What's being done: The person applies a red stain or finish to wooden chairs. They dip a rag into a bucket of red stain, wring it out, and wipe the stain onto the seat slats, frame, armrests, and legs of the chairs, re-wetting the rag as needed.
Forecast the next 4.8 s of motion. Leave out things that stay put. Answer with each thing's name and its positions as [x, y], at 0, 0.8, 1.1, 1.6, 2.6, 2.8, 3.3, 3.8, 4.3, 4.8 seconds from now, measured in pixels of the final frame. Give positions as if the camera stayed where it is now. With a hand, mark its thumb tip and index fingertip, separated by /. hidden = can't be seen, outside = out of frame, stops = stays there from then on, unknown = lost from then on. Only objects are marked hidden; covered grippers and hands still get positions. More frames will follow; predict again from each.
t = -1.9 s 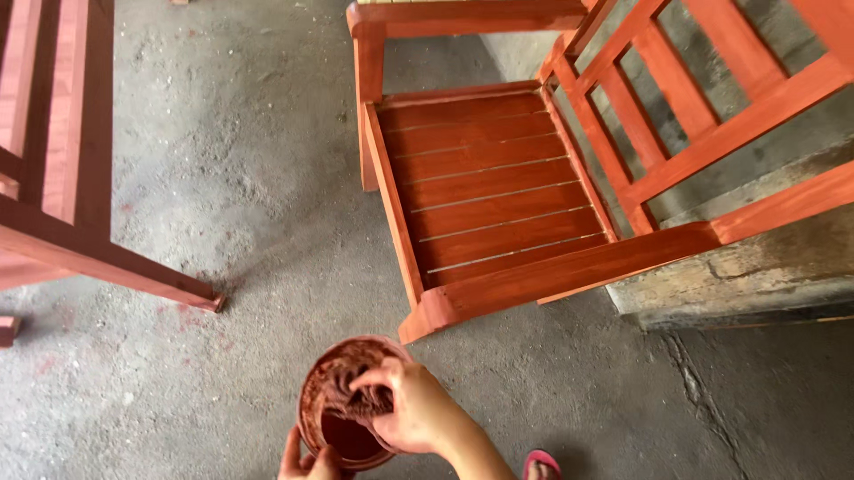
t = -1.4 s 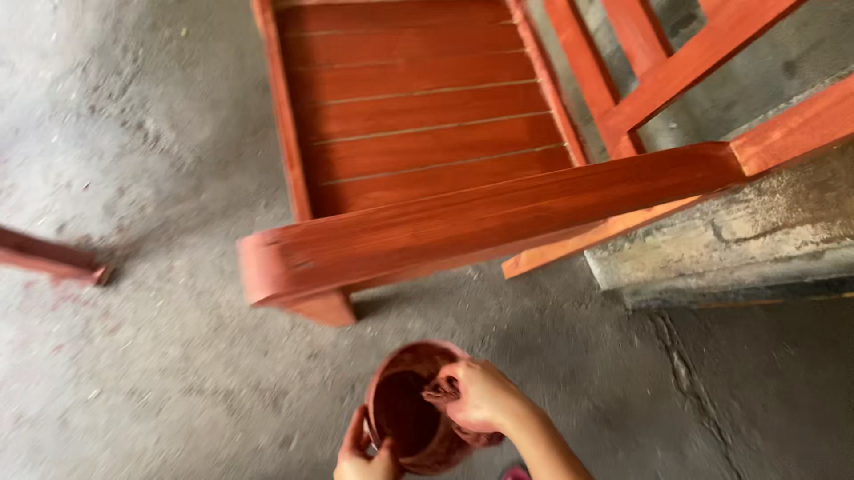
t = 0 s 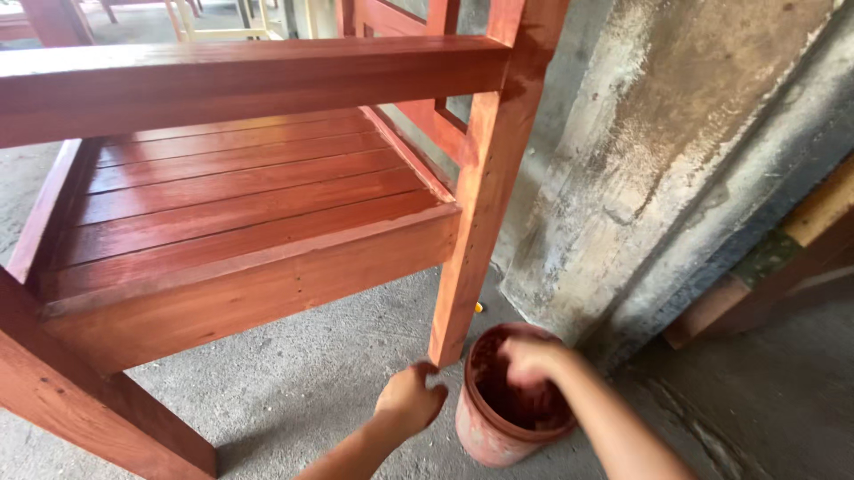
pink plastic stain bucket: [514, 396] [555, 432] [547, 419] [528, 430] stops
red stain-soaked rag: [518, 375] [524, 415] [526, 430] [537, 385] [528, 329] [520, 342] [500, 365] [508, 383] [504, 387] [507, 390]
left hand: [440, 390]/[430, 371] [490, 415]/[491, 380] [503, 392]/[503, 353] [472, 358]/[476, 329] [513, 348]/[511, 336] [532, 394]/[513, 344] [499, 380]/[469, 333] [492, 328]/[483, 332] [486, 340]/[484, 343] [488, 345]/[488, 342]
right hand: [520, 386]/[502, 374] [523, 474]/[509, 454] [513, 458]/[501, 435] [547, 373]/[525, 354] [533, 297]/[530, 287] [526, 307]/[525, 297] [508, 332]/[491, 343] [517, 341]/[502, 341] [505, 351]/[503, 351] [510, 350]/[507, 350]

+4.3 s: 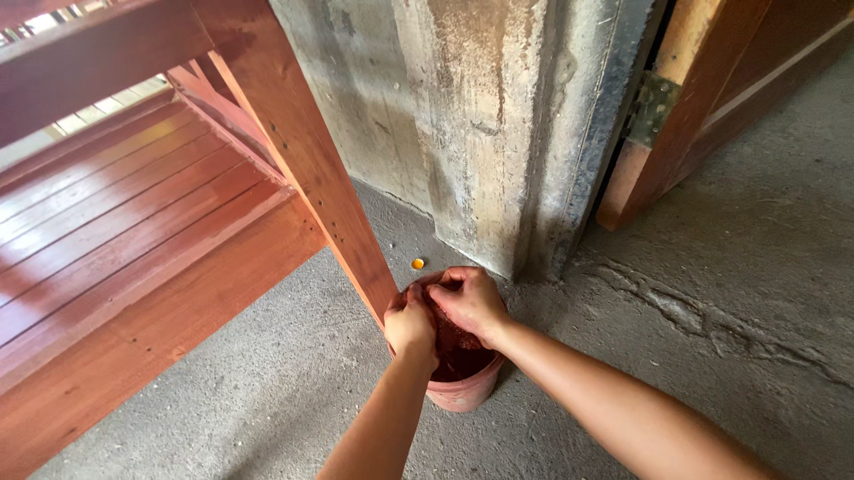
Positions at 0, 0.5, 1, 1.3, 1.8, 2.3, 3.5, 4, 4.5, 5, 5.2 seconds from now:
red stain-soaked rag: [444, 324] [448, 325] [449, 314] [447, 320] [445, 315] [446, 313] [442, 325] [450, 294] [453, 275] [446, 255] [434, 255]
left hand: [412, 287]/[416, 289] [416, 290]/[420, 286] [414, 276]/[421, 280] [403, 282]/[417, 287] [409, 286]/[422, 289] [422, 285]/[441, 279] [428, 287]/[454, 288] [415, 277]/[440, 278] [433, 285]/[417, 264] [413, 248]/[417, 239] [395, 250]/[394, 240]
right hand: [430, 290]/[431, 290] [437, 287]/[435, 288] [441, 273]/[435, 277] [425, 275]/[422, 283] [433, 284]/[439, 284] [434, 274]/[441, 267] [428, 291]/[444, 287] [437, 265]/[425, 257] [453, 249]/[456, 253] [469, 266]/[455, 227] [449, 266]/[455, 225]

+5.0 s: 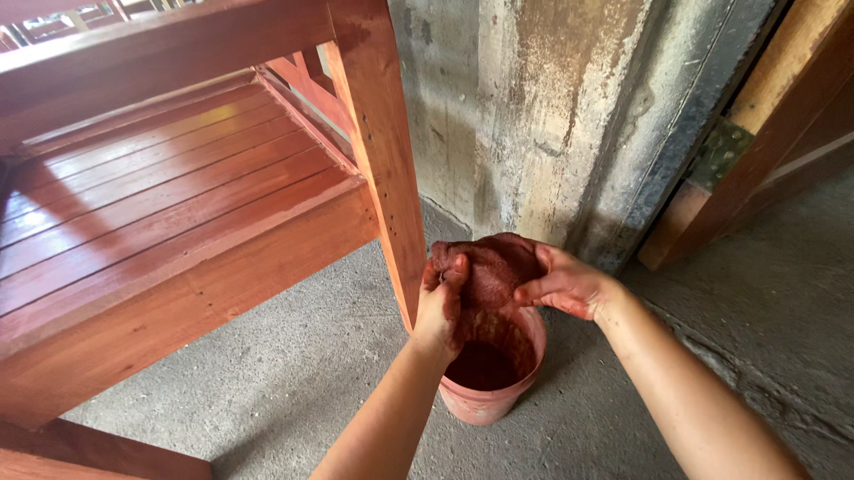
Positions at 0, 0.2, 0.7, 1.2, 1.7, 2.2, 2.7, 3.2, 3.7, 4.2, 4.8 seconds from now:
red stain-soaked rag: [490, 272] [477, 270] [484, 262] [481, 280] [489, 269] [476, 276] [475, 279] [484, 274] [486, 270] [494, 215] [469, 114]
left hand: [459, 260]/[462, 251] [441, 259]/[440, 249] [463, 258]/[457, 258] [455, 228]/[457, 234] [465, 239]/[466, 245] [431, 258]/[459, 257] [419, 250]/[438, 263] [443, 240]/[455, 246] [434, 233]/[451, 240] [427, 202]/[426, 212] [411, 188]/[411, 193]
right hand: [513, 287]/[500, 246] [491, 283]/[500, 244] [498, 223]/[499, 220] [506, 227]/[510, 240] [510, 217]/[476, 250] [483, 223]/[482, 232] [498, 237]/[484, 244] [503, 232]/[493, 231] [506, 235]/[476, 235] [544, 172]/[492, 177] [516, 51]/[496, 40]

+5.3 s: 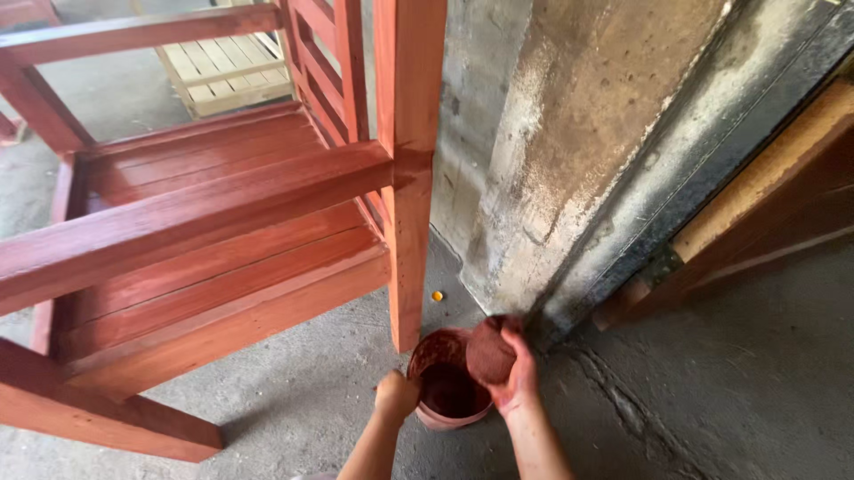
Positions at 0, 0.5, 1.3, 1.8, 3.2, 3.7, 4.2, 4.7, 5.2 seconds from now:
pink plastic stain bucket: [451, 381] [501, 384] hidden hidden hidden [541, 377] stops
red stain-soaked rag: [490, 352] [521, 362] [495, 294] outside outside [443, 228] [464, 226] outside outside
left hand: [421, 368]/[402, 371] [472, 382]/[460, 379] [454, 326]/[448, 305] [417, 234]/[418, 213] [413, 271]/[419, 266] [403, 320]/[407, 320] [416, 281]/[417, 277] [456, 254]/[459, 232] [450, 251]/[448, 225]
right hand: [508, 329]/[497, 321] [539, 349]/[530, 340] [527, 280]/[502, 257] outside outside [421, 235]/[440, 215] [460, 218]/[478, 204] outside outside

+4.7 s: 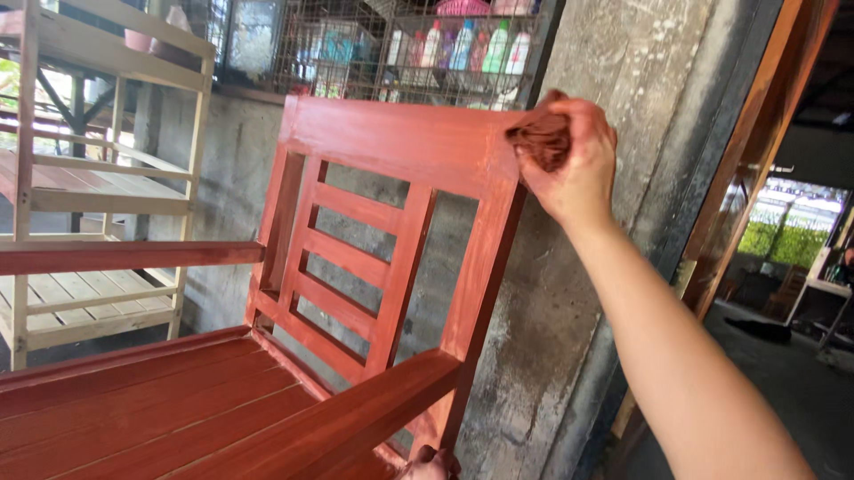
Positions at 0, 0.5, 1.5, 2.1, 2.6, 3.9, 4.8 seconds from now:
red stain-soaked rag: [544, 136] [474, 193] [430, 329] [409, 425] [417, 424] [502, 478] outside
left hand: [458, 465]/[453, 442] [454, 461]/[445, 435] outside outside outside outside outside
right hand: [521, 150]/[548, 110] [474, 242]/[464, 200] [436, 350]/[437, 331] [414, 453]/[399, 441] [419, 437]/[395, 410] [530, 472]/[530, 467] outside

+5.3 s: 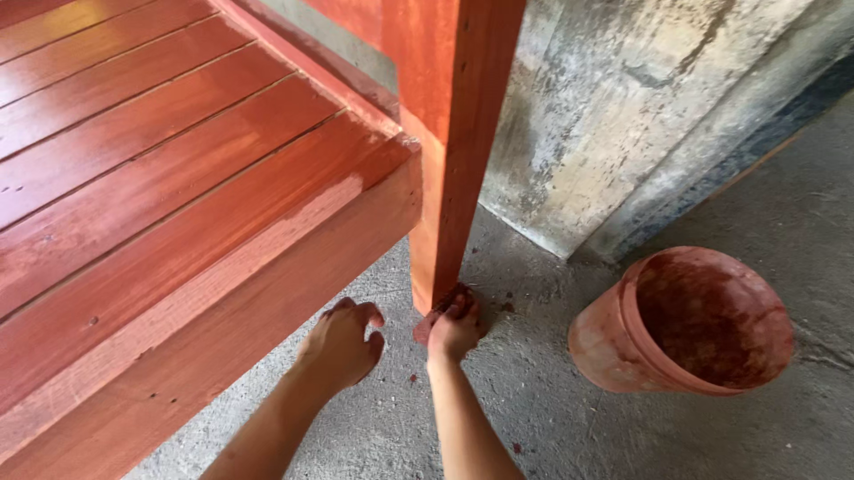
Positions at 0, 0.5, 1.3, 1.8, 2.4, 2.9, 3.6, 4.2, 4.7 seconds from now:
red stain-soaked rag: [444, 315] [455, 301] [575, 135] [395, 54] [464, 148] outside [458, 185] [474, 247] [430, 222]
left hand: [377, 337]/[378, 322] [379, 336]/[379, 325] [429, 300]/[438, 298] [449, 309]/[447, 312] [420, 363]/[426, 342] [438, 383]/[443, 368] [414, 370]/[417, 368] [419, 358]/[420, 353] [416, 369]/[412, 373]
right hand: [462, 295]/[469, 287] [499, 286]/[486, 277] [707, 159]/[655, 37] [427, 122]/[366, 2] [499, 201]/[454, 108] outside [490, 197]/[491, 133] [472, 259]/[451, 231] [424, 266]/[400, 246]

